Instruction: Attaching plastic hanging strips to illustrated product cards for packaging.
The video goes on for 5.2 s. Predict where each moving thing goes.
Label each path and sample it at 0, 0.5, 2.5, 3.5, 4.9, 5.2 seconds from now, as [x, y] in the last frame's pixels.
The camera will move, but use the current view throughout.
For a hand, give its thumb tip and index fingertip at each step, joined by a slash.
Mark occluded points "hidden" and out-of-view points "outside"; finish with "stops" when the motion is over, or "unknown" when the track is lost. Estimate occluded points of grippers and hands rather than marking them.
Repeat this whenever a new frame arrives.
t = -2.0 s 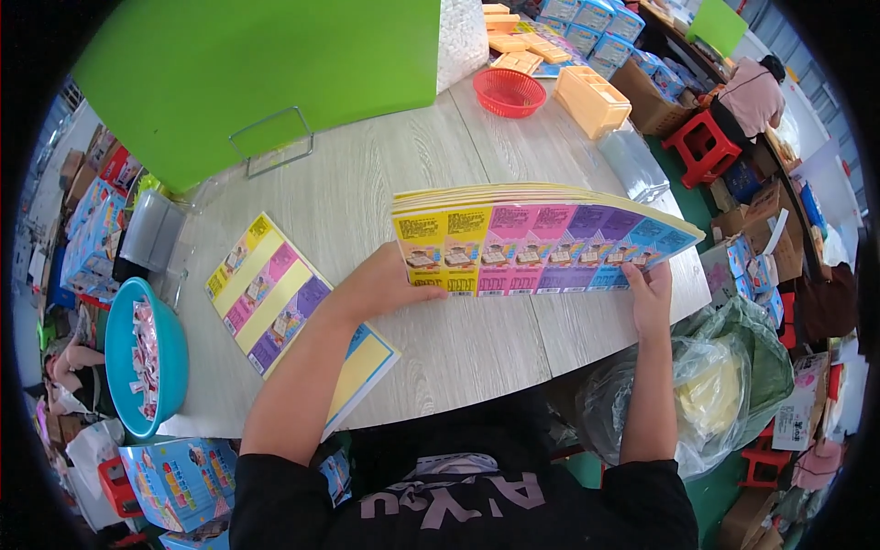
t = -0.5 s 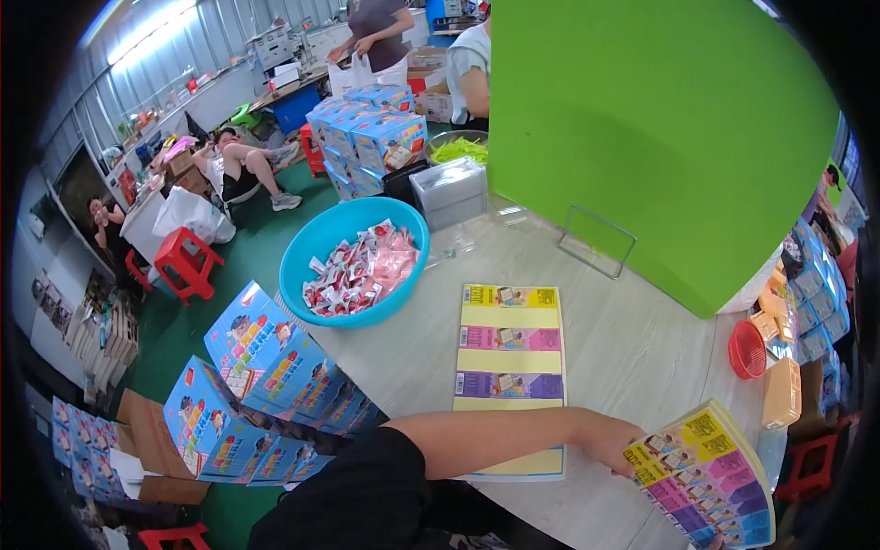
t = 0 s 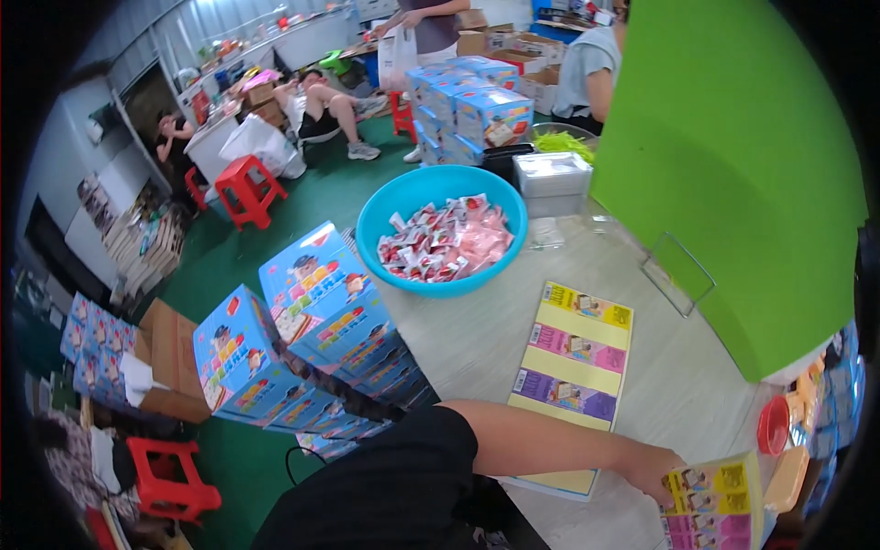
stack of multicolored label sheets: [711, 529] [702, 519] outside outside [708, 522] [712, 513]
left hand: [662, 505]/[678, 496] [649, 513]/[662, 510] [648, 522]/[638, 526] [632, 538]/[634, 535] [620, 536]/[612, 530] [617, 530]/[607, 524]

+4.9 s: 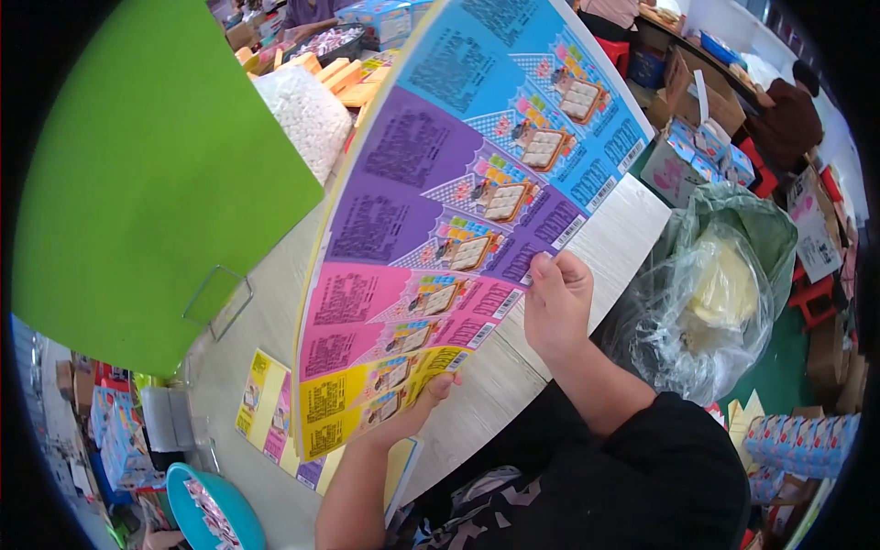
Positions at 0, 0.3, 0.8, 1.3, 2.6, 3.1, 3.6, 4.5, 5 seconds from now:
stack of multicolored label sheets: [447, 254] [435, 257] [437, 263] [447, 259] [456, 261] [506, 290] [493, 314] [485, 284] [481, 296]
left hand: [455, 377]/[451, 381] [443, 385]/[441, 390] [438, 387]/[434, 392] [441, 387]/[438, 390] [441, 385]/[442, 380] [432, 381]/[428, 381] [398, 366]/[403, 341] [403, 357]/[401, 345] [397, 350]/[394, 333]
right hand: [543, 264]/[529, 262] [545, 249]/[530, 252] [579, 209]/[565, 223] [596, 180]/[580, 189] [615, 169]/[599, 175] [600, 217]/[583, 177] [582, 227]/[580, 218] [568, 239]/[559, 200] [576, 254]/[566, 213]

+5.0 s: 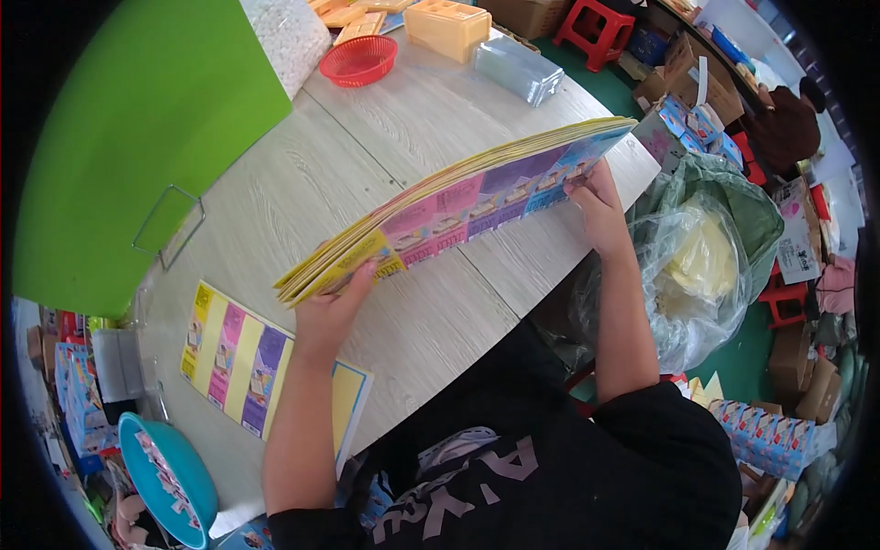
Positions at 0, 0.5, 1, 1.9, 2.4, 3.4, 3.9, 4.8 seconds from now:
stack of multicolored label sheets: [474, 206] [472, 203] [459, 197] [552, 158] [551, 160] [580, 146] [525, 173] [525, 173]
yellow backing sheet with four colored labels: [259, 374] [259, 374] [259, 374] [259, 374] [259, 374] [288, 368] [311, 368] [344, 352]
left hand: [368, 268]/[366, 248] [372, 262]/[367, 235] [367, 261]/[367, 236] [259, 287]/[272, 276] [235, 391]/[238, 382] [289, 416]/[262, 397] [315, 413]/[294, 388] [379, 450]/[357, 423]
right hand: [567, 189]/[562, 147] [571, 184]/[564, 147] [557, 177]/[551, 147] [624, 148]/[619, 131] [626, 147]/[617, 130] [634, 123]/[635, 95] [439, 385]/[402, 381] [452, 410]/[424, 332]

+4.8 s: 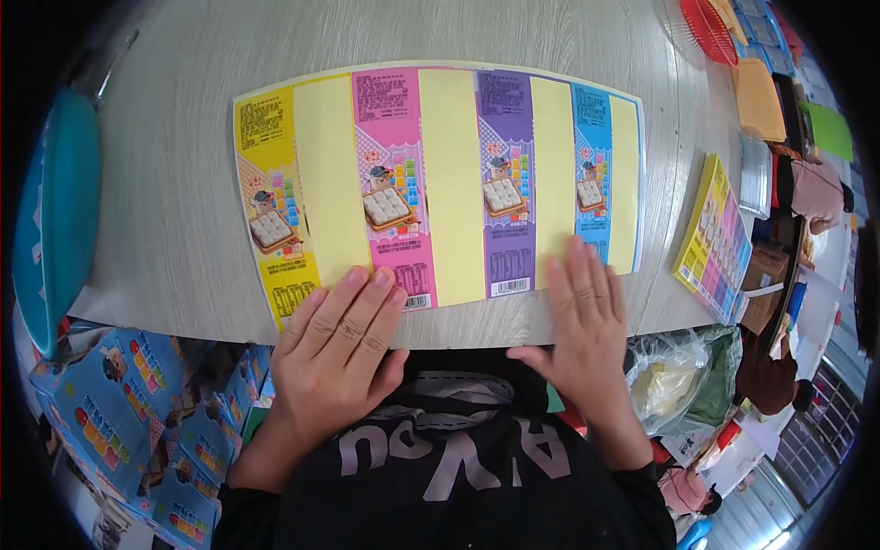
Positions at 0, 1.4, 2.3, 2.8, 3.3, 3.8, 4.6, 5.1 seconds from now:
yellow backing sheet with four colored labels: [451, 190] [457, 171] [771, 242] [466, 193] [455, 195] [448, 214] [440, 220] [444, 214]
left hand: [395, 344]/[394, 292] [316, 282]/[246, 192] unknown
right hand: [501, 351]/[550, 257] [548, 335]/[611, 248] [761, 245]/[786, 234] [588, 325]/[597, 282] [544, 143]/[545, 112] [557, 146]/[551, 125] [562, 152]/[558, 131] [558, 134]/[564, 121]

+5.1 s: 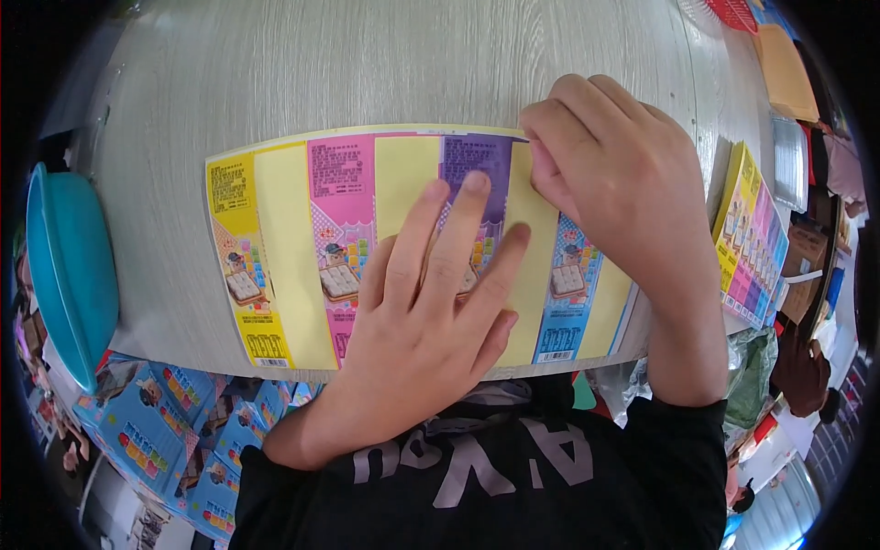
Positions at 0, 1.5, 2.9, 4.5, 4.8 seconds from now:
yellow backing sheet with four colored labels: [424, 247] [429, 253] [434, 255] [420, 254] [437, 265]
left hand: [496, 315]/[514, 238] [510, 284]/[501, 214] [471, 239]/[483, 184] [492, 277]/[499, 225] [426, 251]/[418, 202]
right hand: [547, 143]/[547, 129] [528, 154]/[551, 143] [522, 163]/[544, 145] [510, 179]/[517, 163] [498, 173]/[516, 163]

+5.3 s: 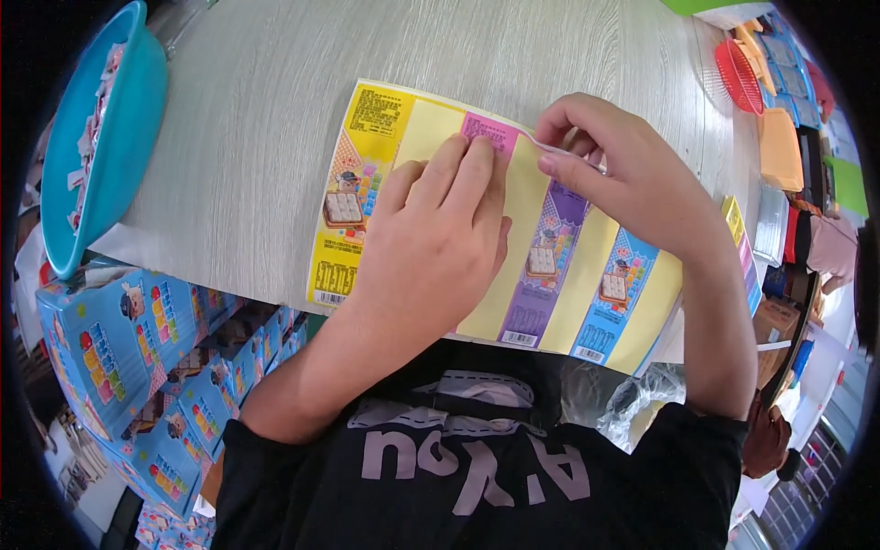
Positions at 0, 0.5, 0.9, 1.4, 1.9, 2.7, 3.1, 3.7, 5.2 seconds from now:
yellow backing sheet with four colored labels: [509, 241] [509, 235] [509, 234] [507, 232] [509, 233] [504, 247] [503, 248] [508, 241] [533, 251]
left hand: [491, 225]/[496, 160] [489, 222]/[501, 154] [489, 226]/[506, 146] [495, 224]/[499, 142] [490, 223]/[504, 155] [489, 237]/[507, 175] [492, 233]/[506, 182] [443, 195]/[447, 133] [434, 227]/[438, 155]
right hand: [551, 157]/[552, 133] [536, 139]/[520, 107] [537, 146]/[523, 116] [536, 145]/[523, 120] [533, 138]/[525, 110] [498, 136]/[507, 131] [502, 145]/[502, 141] [492, 144]/[503, 141] [462, 147]/[486, 148]

